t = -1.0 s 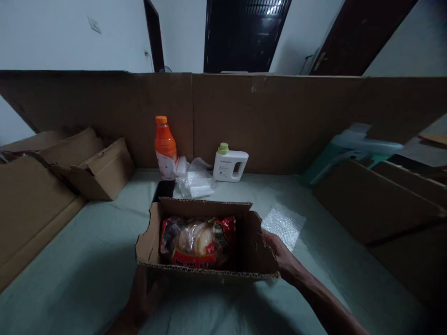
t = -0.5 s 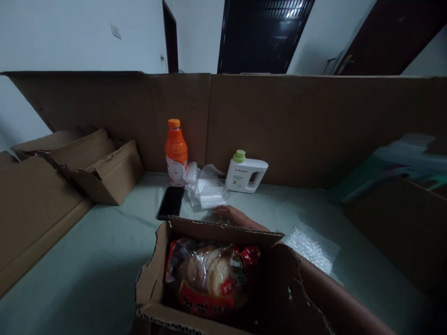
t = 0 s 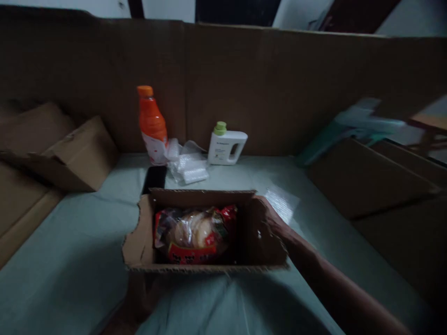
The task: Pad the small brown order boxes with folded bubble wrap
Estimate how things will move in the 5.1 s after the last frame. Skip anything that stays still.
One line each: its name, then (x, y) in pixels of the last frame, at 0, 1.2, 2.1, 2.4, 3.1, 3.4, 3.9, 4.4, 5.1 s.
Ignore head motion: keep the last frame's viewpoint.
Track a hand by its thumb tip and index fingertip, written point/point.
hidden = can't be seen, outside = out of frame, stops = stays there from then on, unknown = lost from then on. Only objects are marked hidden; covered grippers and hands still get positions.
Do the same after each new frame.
small brown cardboard box with snack bag: (203, 233) (213, 204) (213, 199) stops
clear bubble wrap sheet: (279, 207) (277, 229) (270, 251) (270, 251) (272, 269) (273, 270) (273, 267) (272, 278) (269, 271)
left hand: (164, 270)/(162, 253) (184, 232)/(174, 210) (175, 227)/(165, 208) (192, 257)/(195, 240) (245, 302)/(246, 273) (243, 291)/(243, 263) (248, 289)/(252, 265) (256, 321)/(264, 304) (263, 306)/(260, 283)
right hand: (234, 206)/(234, 210) (297, 266)/(294, 267) (272, 247)/(266, 224) (294, 333)/(271, 296) (293, 328)/(284, 326) outside/(304, 322) outside/(277, 321) outside/(283, 330) (287, 326)/(279, 314)

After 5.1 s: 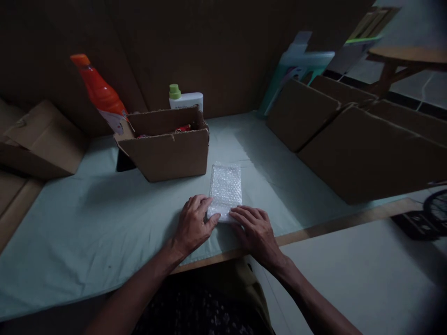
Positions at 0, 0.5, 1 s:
left hand: (216, 212)/(215, 200) (213, 224)/(220, 211) (216, 219)/(217, 205)

